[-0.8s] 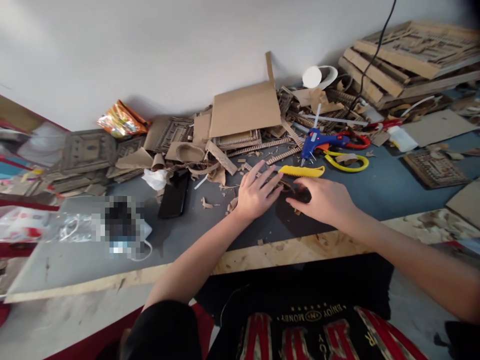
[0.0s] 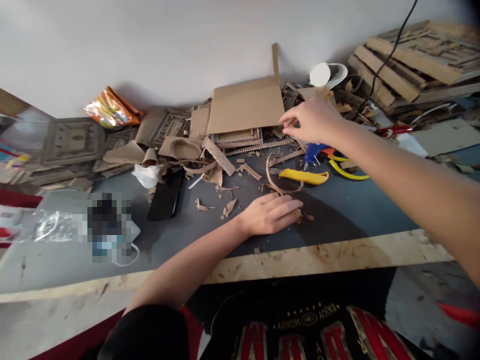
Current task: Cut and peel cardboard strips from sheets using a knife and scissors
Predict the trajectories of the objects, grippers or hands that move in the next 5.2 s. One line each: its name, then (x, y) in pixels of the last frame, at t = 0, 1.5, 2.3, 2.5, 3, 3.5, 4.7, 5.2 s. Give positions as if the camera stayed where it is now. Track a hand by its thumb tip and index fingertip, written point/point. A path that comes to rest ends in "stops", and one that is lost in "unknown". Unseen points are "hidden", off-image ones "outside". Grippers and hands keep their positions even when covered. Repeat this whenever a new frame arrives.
blue hot glue gun: (314, 152) hidden (325, 145) stops
left hand: (292, 215)/(300, 211) (240, 147)/(238, 148) (260, 161)/(256, 158) (259, 160)/(257, 157) (248, 170)/(244, 147) (256, 167)/(268, 156) (261, 182)/(247, 156) (261, 179)/(250, 156)

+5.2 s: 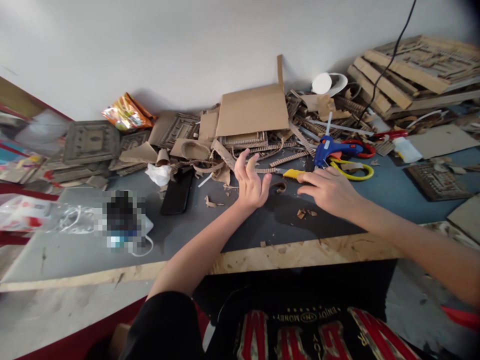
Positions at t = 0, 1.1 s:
left hand: (268, 178)/(258, 157) (263, 172)/(271, 172)
right hand: (301, 191)/(300, 196) (303, 113)/(308, 111)

